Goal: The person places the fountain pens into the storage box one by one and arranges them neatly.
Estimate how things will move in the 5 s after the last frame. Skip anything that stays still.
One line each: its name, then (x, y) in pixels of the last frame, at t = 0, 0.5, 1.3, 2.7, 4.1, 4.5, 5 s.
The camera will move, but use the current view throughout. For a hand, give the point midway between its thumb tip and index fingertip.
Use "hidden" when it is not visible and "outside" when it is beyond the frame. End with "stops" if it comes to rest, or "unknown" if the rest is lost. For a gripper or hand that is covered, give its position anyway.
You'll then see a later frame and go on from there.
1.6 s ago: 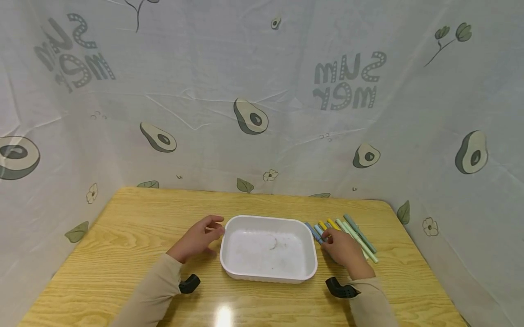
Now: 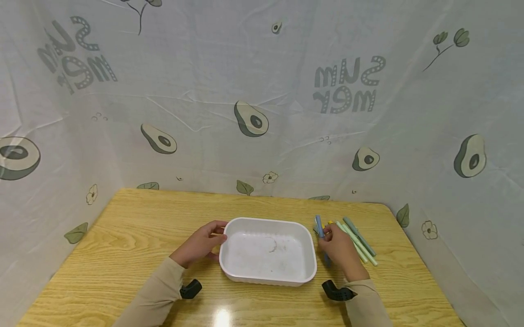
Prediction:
dark blue fountain pen: (323, 240) (323, 238) (322, 231) (320, 222) (305, 229) (300, 232) (289, 236)
right hand: (326, 237) (327, 229) (327, 219) (325, 212) (308, 218) (303, 222) (291, 225)

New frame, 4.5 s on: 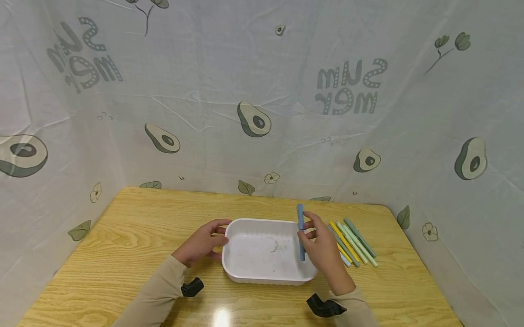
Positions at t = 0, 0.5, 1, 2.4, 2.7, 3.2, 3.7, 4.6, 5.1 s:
dark blue fountain pen: (301, 232) (290, 236) (265, 246) (242, 252) (242, 252) (242, 251) (247, 250) (244, 252) (241, 252)
right hand: (304, 222) (292, 225) (268, 235) (248, 249) (246, 252) (247, 249) (252, 248) (250, 249) (247, 243)

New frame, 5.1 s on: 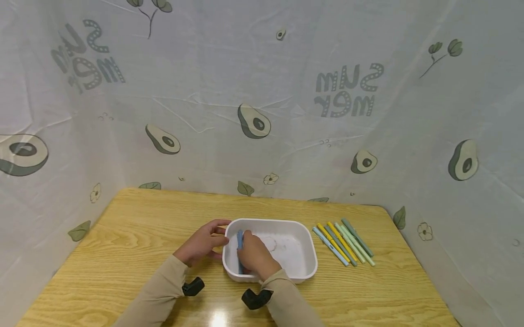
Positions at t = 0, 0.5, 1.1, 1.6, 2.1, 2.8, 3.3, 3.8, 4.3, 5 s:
light blue fountain pen: (330, 246) (330, 246) (330, 246) (329, 246) (325, 248) (323, 249) (323, 250) (323, 248) (322, 235) (319, 228)
right hand: (247, 243) (260, 228) (331, 228) (332, 242) (329, 243) (325, 246) (325, 245) (326, 241) (325, 225) (324, 217)

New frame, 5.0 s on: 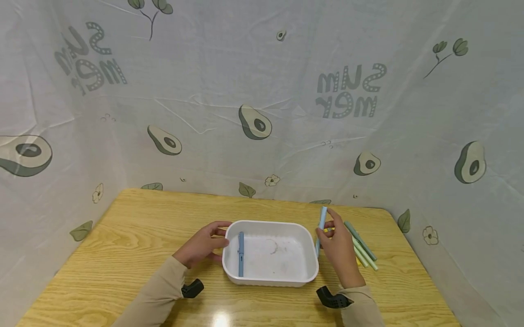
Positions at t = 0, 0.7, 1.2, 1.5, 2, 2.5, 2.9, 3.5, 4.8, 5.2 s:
light blue fountain pen: (321, 231) (323, 225) (321, 225) (315, 227) (302, 235) (289, 239) (280, 242) (266, 250) (255, 254) (248, 254)
right hand: (326, 219) (330, 212) (328, 212) (321, 214) (307, 220) (294, 222) (284, 226) (269, 232) (259, 246) (252, 244)

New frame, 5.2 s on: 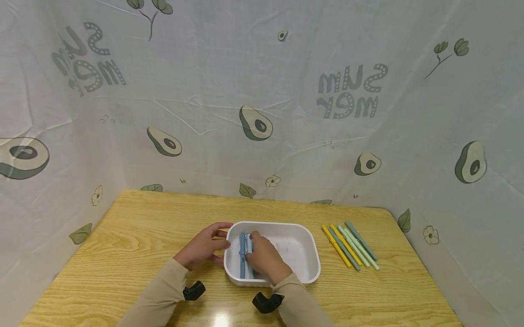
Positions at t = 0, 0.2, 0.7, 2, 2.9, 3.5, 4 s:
right hand: (254, 245) (253, 245) (268, 236) (338, 242) (335, 247) (333, 248) (329, 244)

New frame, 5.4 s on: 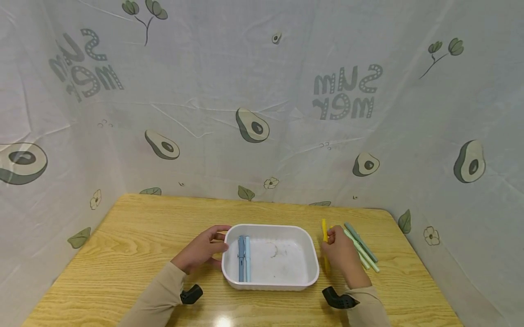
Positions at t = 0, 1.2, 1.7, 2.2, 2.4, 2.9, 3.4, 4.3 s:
yellow fountain pen: (326, 244) (328, 223) (321, 227) (313, 235) (312, 239) (311, 242) (309, 243) (288, 251)
right hand: (331, 239) (333, 216) (329, 215) (319, 222) (317, 224) (315, 228) (312, 228) (288, 237)

